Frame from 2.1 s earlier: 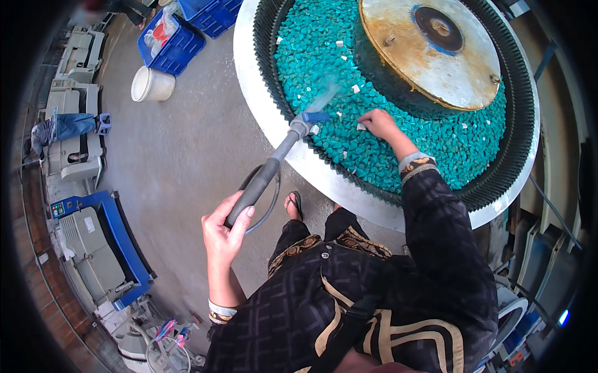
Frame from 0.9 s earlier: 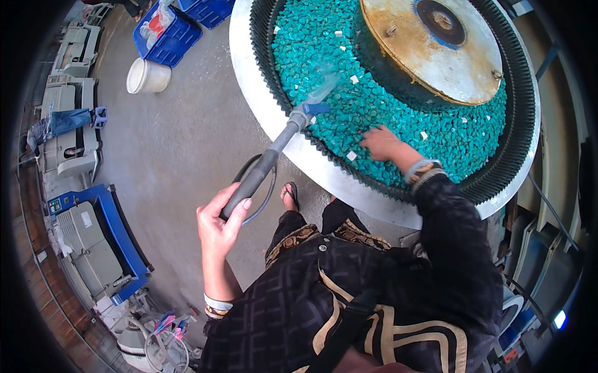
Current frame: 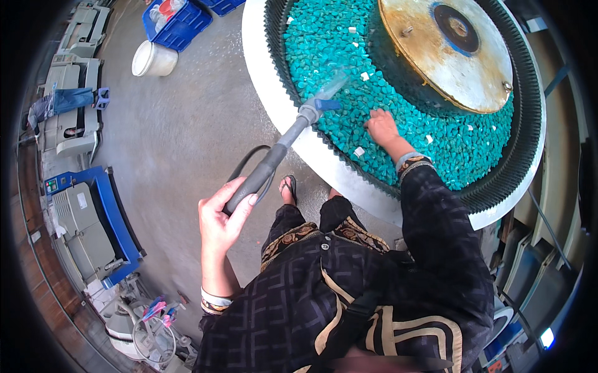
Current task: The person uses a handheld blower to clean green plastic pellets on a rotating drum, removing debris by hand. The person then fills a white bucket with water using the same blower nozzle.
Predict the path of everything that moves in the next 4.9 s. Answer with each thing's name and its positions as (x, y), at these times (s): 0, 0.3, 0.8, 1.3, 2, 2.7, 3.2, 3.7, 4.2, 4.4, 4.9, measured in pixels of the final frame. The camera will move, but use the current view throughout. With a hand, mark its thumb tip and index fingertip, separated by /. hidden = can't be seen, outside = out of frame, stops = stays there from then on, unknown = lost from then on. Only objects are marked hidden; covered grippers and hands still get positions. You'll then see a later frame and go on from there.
grey hose with blue-valve nozzle: (279, 149) (284, 158) (290, 159) (261, 138) (252, 121) (247, 134) (295, 128) (318, 109) (322, 121) (312, 124) (290, 127)
left hand: (254, 198)/(245, 181) (251, 205)/(245, 187) (252, 204)/(247, 186) (223, 185)/(220, 169) (224, 174)/(218, 159) (216, 185)/(210, 168) (252, 164)/(251, 149) (274, 129)/(272, 129) (288, 148)/(283, 137) (279, 158)/(272, 145) (259, 165)/(254, 152)
right hand: (370, 126)/(370, 127) (363, 136)/(366, 136) (428, 137)/(437, 143) (389, 143)/(386, 129) (351, 92)/(349, 88) (378, 88)/(381, 89) (492, 240)/(492, 240) (457, 352)/(451, 360) (458, 151)/(456, 149) (436, 147)/(436, 146) (427, 154)/(427, 154)

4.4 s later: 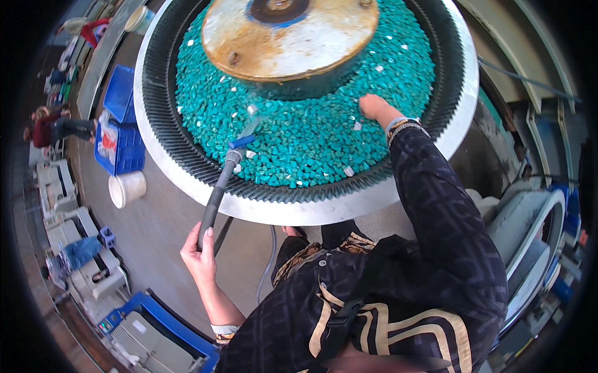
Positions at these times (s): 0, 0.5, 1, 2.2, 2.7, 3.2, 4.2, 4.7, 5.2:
grey hose with blue-valve nozzle: (219, 190) (208, 201) (208, 199) (181, 288) (127, 262) (98, 225) (88, 202) (84, 193) (87, 190)
left hand: (208, 230)/(202, 223) (201, 242)/(195, 235) (196, 237)/(196, 230) (187, 299)/(185, 283) (132, 270)/(131, 263) (100, 227)/(103, 226) (121, 245)/(124, 243) (128, 243)/(131, 243) (113, 228)/(116, 228)
right hand: (364, 111)/(364, 110) (364, 122)/(365, 121) (513, 144)/(515, 141) (213, 185)/(222, 150) (135, 209)/(131, 180) (110, 229)/(118, 227) (90, 202)/(94, 205) (86, 191)/(91, 194) (87, 188)/(93, 191)

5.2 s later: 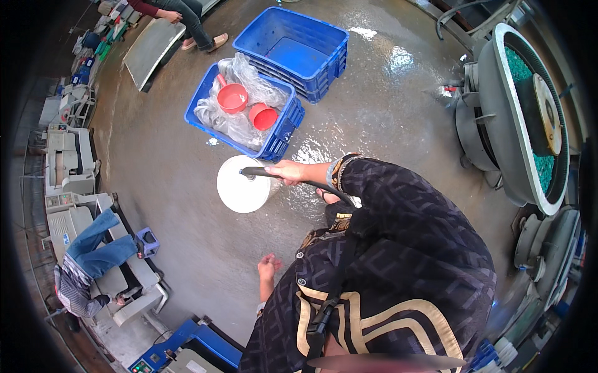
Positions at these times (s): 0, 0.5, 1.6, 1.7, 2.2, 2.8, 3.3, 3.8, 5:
grey hose with blue-valve nozzle: (256, 172) (252, 171) (236, 199) (238, 200) (237, 200) stops
left hand: (272, 255)/(272, 255) (250, 249)/(252, 250) (231, 249)/(233, 249) (231, 248)/(233, 248) (236, 251)/(238, 251) (235, 255)/(237, 254) stops
right hand: (265, 168)/(281, 178) (261, 171)/(274, 183) (247, 200)/(261, 211) (247, 202)/(262, 213) (246, 202)/(261, 212) (243, 204)/(259, 214) stops

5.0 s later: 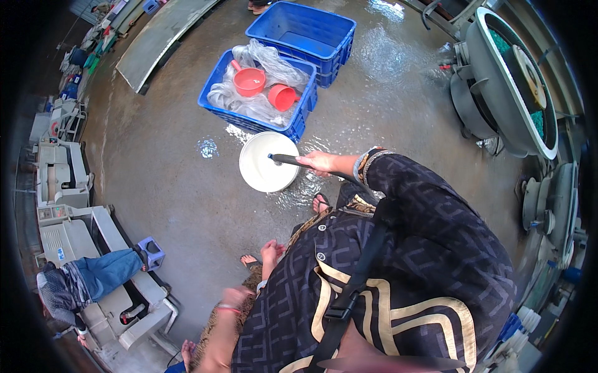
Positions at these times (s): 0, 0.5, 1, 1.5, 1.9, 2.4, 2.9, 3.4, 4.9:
right hand: (296, 159)/(311, 170) (296, 158)/(310, 170) (301, 157)/(315, 169) (302, 153)/(317, 165) (304, 149)/(321, 162) (311, 158)/(327, 162) (319, 167)/(328, 165) stops

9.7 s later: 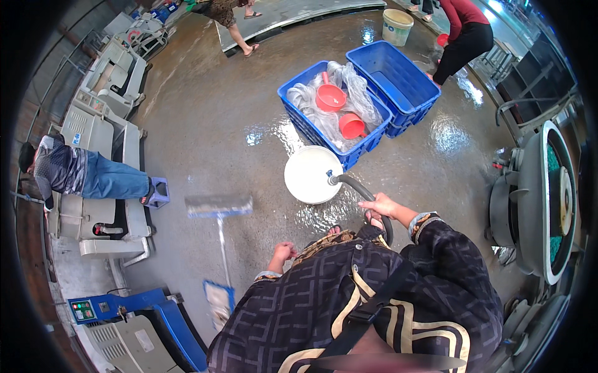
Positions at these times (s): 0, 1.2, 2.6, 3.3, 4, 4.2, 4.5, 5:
left hand: (292, 243)/(293, 244) (292, 239)/(293, 239) (291, 238)/(292, 239) (292, 236)/(292, 238) (291, 236)/(291, 237) (292, 238)/(293, 238) (294, 238)/(294, 239) (312, 221)/(312, 220)

